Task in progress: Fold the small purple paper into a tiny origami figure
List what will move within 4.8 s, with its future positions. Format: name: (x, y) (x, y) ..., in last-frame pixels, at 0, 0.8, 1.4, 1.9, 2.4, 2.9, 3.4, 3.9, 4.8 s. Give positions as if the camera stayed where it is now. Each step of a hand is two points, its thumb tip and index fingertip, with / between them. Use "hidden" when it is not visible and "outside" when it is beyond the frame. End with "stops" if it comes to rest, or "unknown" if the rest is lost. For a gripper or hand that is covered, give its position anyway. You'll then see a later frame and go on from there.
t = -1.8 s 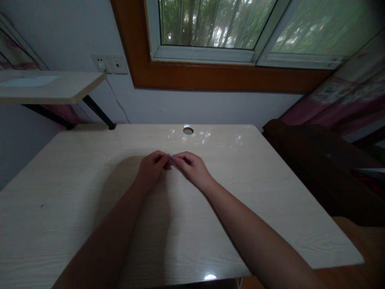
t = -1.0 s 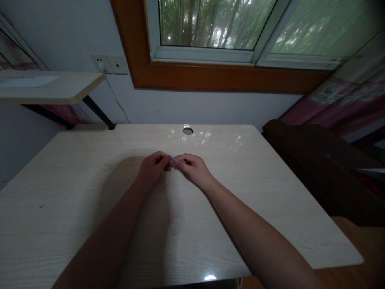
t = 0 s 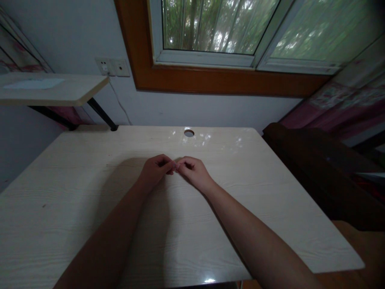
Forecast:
left hand: (175, 163)/(172, 166) (173, 158)/(171, 161) (178, 164)/(176, 169) (175, 161)/(175, 166) (177, 164)/(176, 165) (176, 163)/(171, 158) (176, 164)/(171, 160) (176, 164)/(171, 161) (176, 165)/(173, 163)
right hand: (177, 165)/(175, 168) (178, 161)/(178, 163) (181, 160)/(180, 161) (178, 162)/(178, 162) (180, 160)/(180, 163) (178, 162)/(180, 158) (178, 162)/(180, 159) (178, 165)/(179, 162) (180, 165)/(179, 164)

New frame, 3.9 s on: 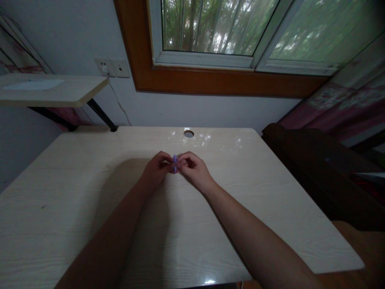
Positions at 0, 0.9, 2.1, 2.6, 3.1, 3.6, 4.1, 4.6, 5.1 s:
left hand: (176, 165)/(171, 162) (176, 166)/(173, 164) (175, 161)/(170, 153) (175, 163)/(172, 154) (175, 163)/(171, 154) (176, 164)/(175, 162) (176, 163)/(174, 163) (176, 164)/(175, 165) (175, 161)/(174, 160)

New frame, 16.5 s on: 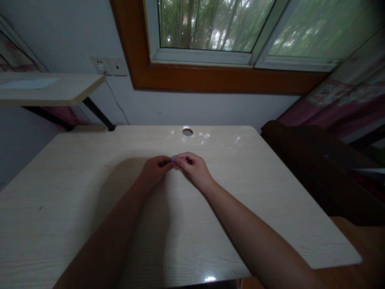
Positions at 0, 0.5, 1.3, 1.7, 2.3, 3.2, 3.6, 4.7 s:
left hand: (175, 164)/(175, 164) (175, 164)/(174, 165) (173, 162)/(170, 163) (174, 162)/(171, 162) (175, 164)/(174, 166) (175, 165)/(174, 167) (173, 160)/(172, 161) (172, 160)/(171, 155)

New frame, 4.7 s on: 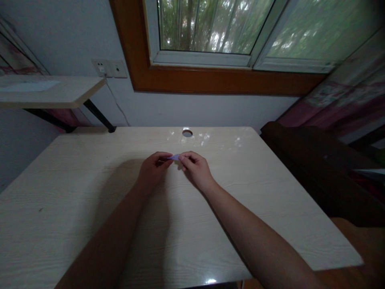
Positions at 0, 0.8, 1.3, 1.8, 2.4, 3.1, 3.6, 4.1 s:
right hand: (181, 157)/(180, 159) (180, 158)/(179, 160) (179, 159)/(177, 161) (177, 161)/(176, 161) (176, 162)/(174, 164) stops

